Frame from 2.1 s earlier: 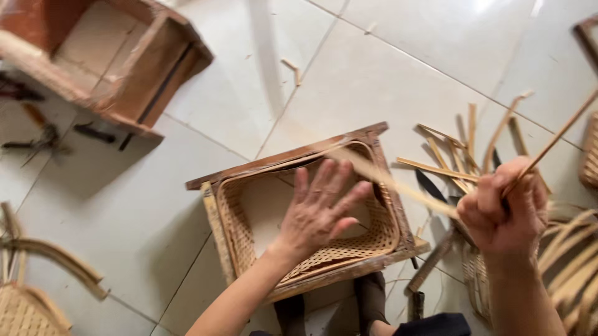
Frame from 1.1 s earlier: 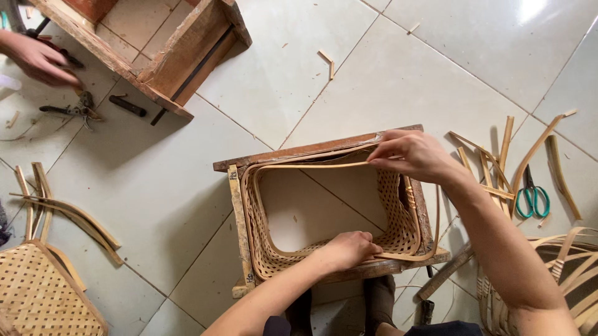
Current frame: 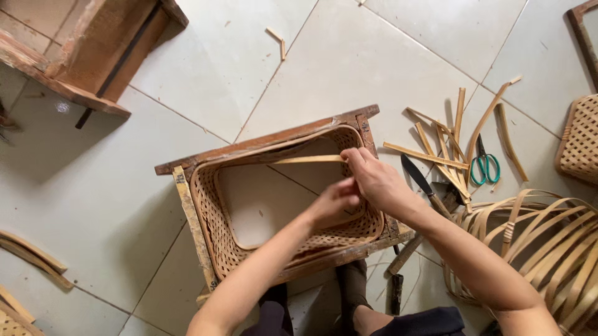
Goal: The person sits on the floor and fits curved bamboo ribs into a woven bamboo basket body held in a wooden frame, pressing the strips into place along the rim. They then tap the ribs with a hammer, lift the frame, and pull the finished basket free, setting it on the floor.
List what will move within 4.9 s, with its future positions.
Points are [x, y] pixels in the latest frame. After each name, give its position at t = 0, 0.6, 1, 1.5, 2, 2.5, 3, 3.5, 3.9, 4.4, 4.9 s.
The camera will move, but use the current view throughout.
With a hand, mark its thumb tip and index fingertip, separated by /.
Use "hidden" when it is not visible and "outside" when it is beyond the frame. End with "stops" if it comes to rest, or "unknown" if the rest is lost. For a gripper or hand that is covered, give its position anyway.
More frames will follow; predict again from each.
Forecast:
pale bamboo rib hoop: [313, 160] [293, 150] [280, 144] [282, 152] [278, 156] [263, 159] [257, 246] [258, 240] [277, 241] hidden hidden
left hand: [358, 202]/[365, 175] [296, 179]/[305, 162] [367, 211]/[365, 173] [257, 173]/[258, 164] [260, 175]/[261, 178] [259, 170]/[262, 169] [231, 255]/[227, 241] [233, 242]/[229, 247] [262, 252]/[276, 252] [237, 150]/[236, 143] [189, 161]/[184, 151]
right hand: [355, 167]/[348, 154] [352, 145]/[345, 137] [345, 146]/[337, 130] [351, 182]/[347, 165] [337, 185]/[325, 159] [290, 233]/[291, 236] [288, 243]/[276, 233] [279, 221]/[276, 217] [298, 244]/[287, 248] [280, 147]/[260, 135] [281, 149]/[260, 137]

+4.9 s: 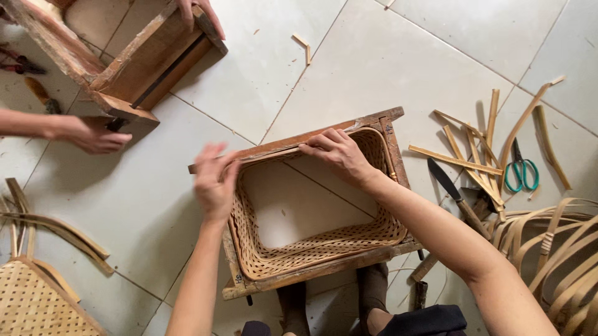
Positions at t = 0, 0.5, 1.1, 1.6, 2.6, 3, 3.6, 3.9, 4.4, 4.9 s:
thin bamboo rim hoop: hidden hidden outside outside [353, 204] [333, 201] [328, 195] [315, 181] [312, 186] [307, 189]
woven bamboo basket body: [315, 203] [315, 203] [308, 191] [306, 210] [311, 200] stops
left hand: [238, 164]/[234, 156] [221, 176]/[217, 171] [337, 273]/[347, 275] [345, 292]/[358, 289] [241, 237]/[244, 232] [273, 275]/[270, 266] [264, 272]/[260, 268] [279, 288]/[262, 263] [276, 286]/[262, 270] [272, 290]/[260, 270]
right hand: [318, 156]/[300, 144] [325, 156]/[308, 143] outside outside [372, 277]/[341, 257] [357, 286]/[327, 263] [344, 277]/[310, 266] [327, 251]/[310, 245] [330, 261]/[314, 253] [391, 143]/[397, 144]

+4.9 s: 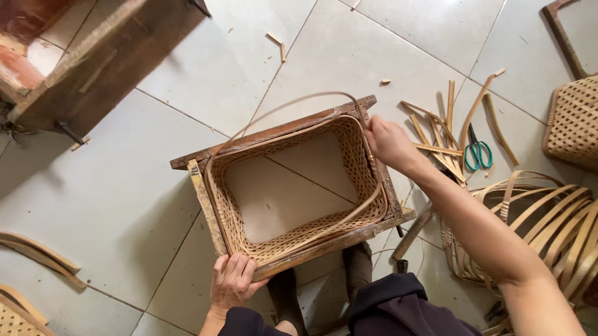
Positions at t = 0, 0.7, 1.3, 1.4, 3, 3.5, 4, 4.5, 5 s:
thin bamboo rim hoop: [294, 177] [295, 187] [293, 187] [292, 189] hidden [277, 198] [290, 185] stops
reddish bamboo hoops: hidden hidden hidden hidden outside outside [276, 64] [213, 89] [213, 89]
right hand: [368, 129]/[373, 130] [369, 176]/[378, 164] [385, 226]/[370, 212] [384, 230]/[371, 216] outside outside [319, 123]/[302, 115] [274, 150]/[266, 135] [385, 226]/[370, 210]

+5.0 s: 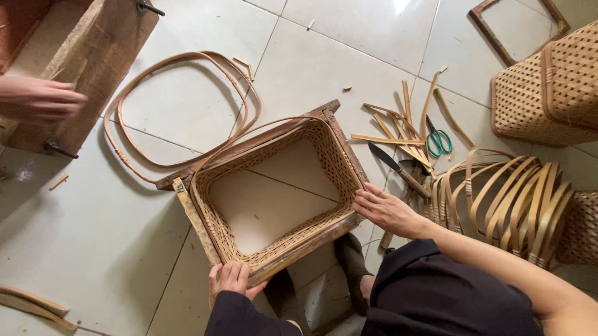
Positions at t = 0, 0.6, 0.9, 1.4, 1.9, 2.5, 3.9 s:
thin bamboo rim hoop: [276, 191] [275, 203] [275, 206] [277, 204] [278, 197] [281, 203] [275, 208]
wooden basket frame: [273, 194] [271, 198] [272, 204] [275, 208] [275, 201] stops
woven bamboo basket body: [275, 194] [273, 202] [274, 208] [277, 210] [277, 204] stops
left hand: [263, 282]/[245, 268] [266, 286]/[247, 273] [272, 293]/[253, 284] [270, 295]/[254, 280] [265, 275]/[245, 271] [207, 213]/[190, 219] [276, 176]/[276, 173]
right hand: [371, 214]/[355, 202] [360, 225]/[361, 216] [358, 229]/[360, 223] [299, 164]/[282, 153] [268, 155]/[263, 151] [279, 181]/[278, 178] [347, 158]/[344, 156]

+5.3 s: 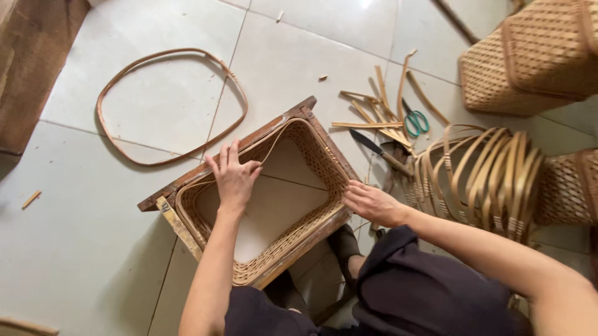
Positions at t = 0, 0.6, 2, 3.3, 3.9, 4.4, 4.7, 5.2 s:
thin bamboo rim hoop: [263, 198] [268, 196] [273, 187] [270, 183] [277, 185] [276, 182] [275, 183] [275, 188]
wooden basket frame: [260, 198] [268, 185] [271, 181] [269, 176] [273, 182] [273, 180] [271, 177] [272, 183]
woven bamboo basket body: [263, 201] [270, 189] [272, 184] [270, 178] [276, 183] [275, 182] [273, 179] [275, 185]
left hand: [261, 171]/[259, 167] [263, 169]/[260, 166] [273, 146]/[244, 130] [244, 150]/[222, 141] [187, 193]/[176, 204] [189, 191]/[174, 199] [255, 158]/[228, 134] [264, 155]/[240, 138]
right hand: [355, 206]/[342, 197] [319, 134]/[305, 110] [275, 254]/[280, 242] [260, 209]/[255, 198] [245, 158]/[240, 154] [245, 158]/[240, 152] [278, 229]/[277, 222] [285, 238]/[287, 231]

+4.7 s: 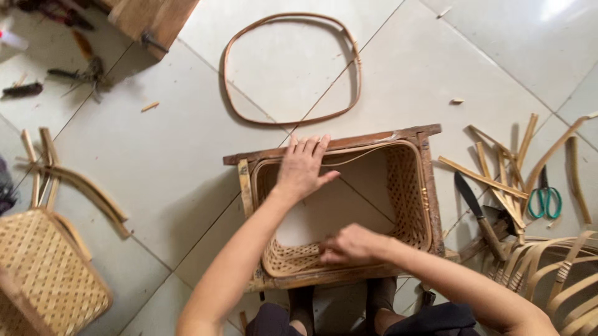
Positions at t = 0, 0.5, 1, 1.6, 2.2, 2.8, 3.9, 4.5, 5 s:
thin bamboo rim hoop: [341, 207] [338, 211] [334, 210] [333, 209] [326, 213] [341, 206] [340, 208] [339, 210] [335, 212]
wooden basket frame: [341, 207] [336, 210] [334, 210] [331, 208] [326, 213] [339, 208] [340, 209] [336, 211] [333, 214]
woven bamboo basket body: [341, 209] [338, 212] [334, 212] [332, 210] [325, 214] [341, 210] [341, 211] [339, 214] [335, 216]
left hand: [334, 171]/[318, 136] [344, 171]/[329, 143] [259, 261]/[254, 261] [284, 283]/[294, 266] [355, 263]/[357, 256] [351, 279]/[358, 248] [345, 270]/[350, 257] [361, 165]/[337, 137] [358, 164]/[334, 147]
right hand: [321, 254]/[324, 244] [323, 267]/[329, 258] [325, 265]/[322, 257] [341, 264]/[335, 252] [422, 267]/[428, 253] [271, 221]/[281, 215] [254, 222]/[268, 221] [248, 227]/[262, 219] [258, 228]/[252, 217]

